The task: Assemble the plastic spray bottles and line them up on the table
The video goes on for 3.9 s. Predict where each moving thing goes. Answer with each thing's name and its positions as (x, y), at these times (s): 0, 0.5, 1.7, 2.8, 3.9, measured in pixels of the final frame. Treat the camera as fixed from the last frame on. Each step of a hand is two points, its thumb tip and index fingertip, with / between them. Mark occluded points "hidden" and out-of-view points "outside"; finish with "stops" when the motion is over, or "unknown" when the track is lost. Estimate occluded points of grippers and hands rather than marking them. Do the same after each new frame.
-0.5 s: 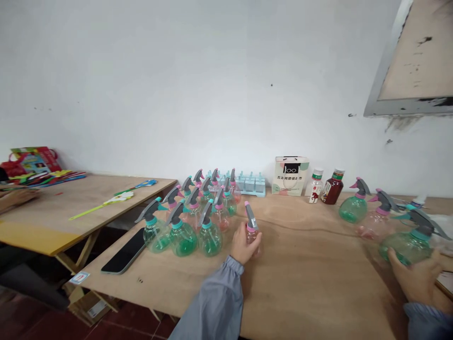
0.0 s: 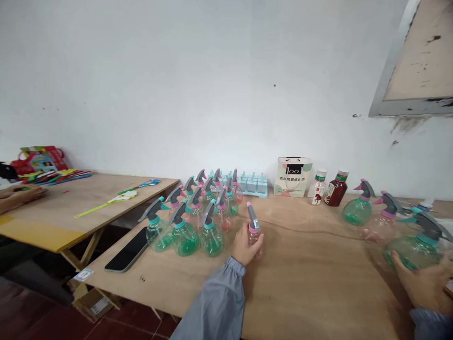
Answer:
pink spray bottle: (254, 236) (260, 238) (271, 249) (283, 250) (283, 249)
green spray bottle with teal collar: (212, 236) (212, 236) (211, 229) (247, 231) (246, 230)
left hand: (260, 235)/(254, 230) (265, 242)/(257, 224) (218, 228)/(205, 219) (251, 225)/(248, 221) (251, 225)/(249, 223)

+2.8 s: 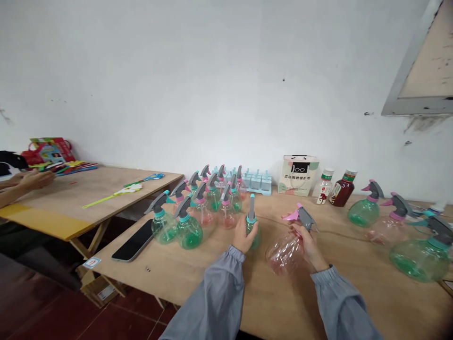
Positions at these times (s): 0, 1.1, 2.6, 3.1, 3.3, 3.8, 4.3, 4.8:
pink spray bottle: (288, 248) (288, 247) hidden (450, 299) stops
green spray bottle with teal collar: (251, 228) (251, 227) (253, 230) (253, 229) (253, 229) (271, 243) (275, 245) (285, 236)
pink spray bottle: (227, 212) (227, 212) (227, 212) (227, 212) (227, 212) (227, 212) (225, 210) (250, 220)
left hand: (255, 222)/(253, 218) (256, 222)/(254, 220) (257, 223)/(254, 223) (257, 223)/(255, 222) (258, 224)/(256, 222) (259, 232)/(260, 219) (234, 210)/(219, 200) (257, 227)/(246, 216)

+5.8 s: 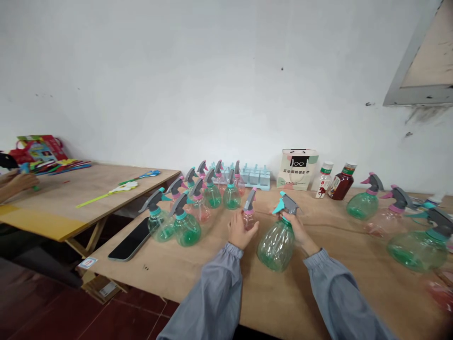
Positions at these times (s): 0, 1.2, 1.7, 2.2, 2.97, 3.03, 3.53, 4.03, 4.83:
green spray bottle with teal collar: (277, 240) (299, 219) (323, 220) (331, 215) (339, 202) (339, 202) (340, 200) stops
pink spray bottle: (248, 216) (248, 216) (248, 216) (248, 216) (248, 217) (248, 216) (248, 215) (250, 216) (271, 234)
left hand: (255, 222)/(246, 211) (254, 223)/(245, 212) (254, 223)/(245, 211) (254, 223)/(245, 211) (254, 224)/(246, 214) (254, 223)/(246, 214) (254, 224)/(246, 214) (255, 224)/(246, 213) (234, 193)/(222, 184)
right hand: (280, 212)/(276, 212) (299, 204)/(298, 200) (321, 205)/(325, 199) (321, 221)/(344, 213) (330, 209)/(349, 209) (330, 209)/(350, 209) (329, 208)/(351, 208) (331, 206)/(352, 207) (267, 223)/(273, 201)

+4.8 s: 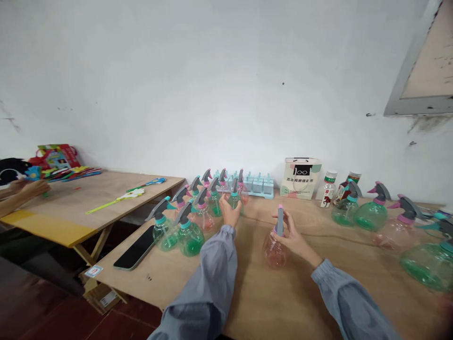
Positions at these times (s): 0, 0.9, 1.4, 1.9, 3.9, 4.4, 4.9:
pink spray bottle: (276, 245) (292, 246) (295, 253) hidden (295, 252) (358, 240) (363, 234)
green spray bottle with teal collar: (234, 200) (250, 232) stops
left hand: (238, 201)/(226, 192) (258, 238)/(249, 221) stops
right hand: (272, 233)/(277, 210) (292, 230)/(291, 228) (302, 227)/(297, 222) unknown

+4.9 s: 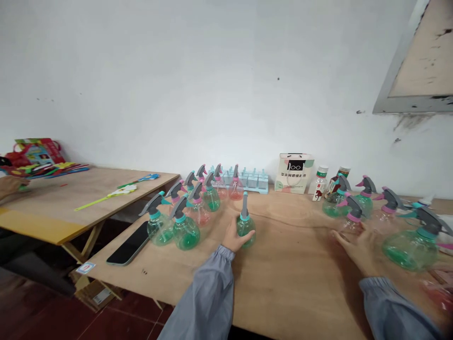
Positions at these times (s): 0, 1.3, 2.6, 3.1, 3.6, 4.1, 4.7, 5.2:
pink spray bottle: (350, 225) (352, 216) stops
green spray bottle with teal collar: (245, 225) (249, 226) (280, 242) (281, 245) (291, 246) (290, 249) stops
pink spray bottle: (236, 187) (236, 187) (240, 188) (243, 204) (247, 228) stops
left hand: (253, 232)/(244, 215) (257, 236)/(247, 217) (243, 192)/(239, 184) unknown
right hand: (334, 229)/(359, 221) (330, 221)/(345, 214) (275, 232)/(271, 218) (277, 227)/(279, 214) (298, 219)/(290, 213) (295, 221)/(293, 219) stops

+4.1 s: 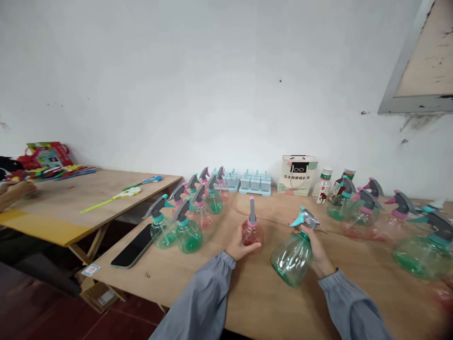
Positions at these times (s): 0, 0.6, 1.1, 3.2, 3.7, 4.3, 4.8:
green spray bottle with teal collar: (294, 254) (293, 256) (292, 256) (395, 260) (393, 250) (387, 248) (387, 248)
pink spray bottle: (252, 230) (252, 230) (252, 231) (252, 232) (253, 232) (257, 235) (274, 250)
right hand: (299, 224)/(296, 222) (299, 226)/(296, 225) (297, 227)/(295, 225) (373, 261)/(417, 253) (373, 252)/(414, 244) (342, 254)/(368, 240) (268, 236)/(276, 214)

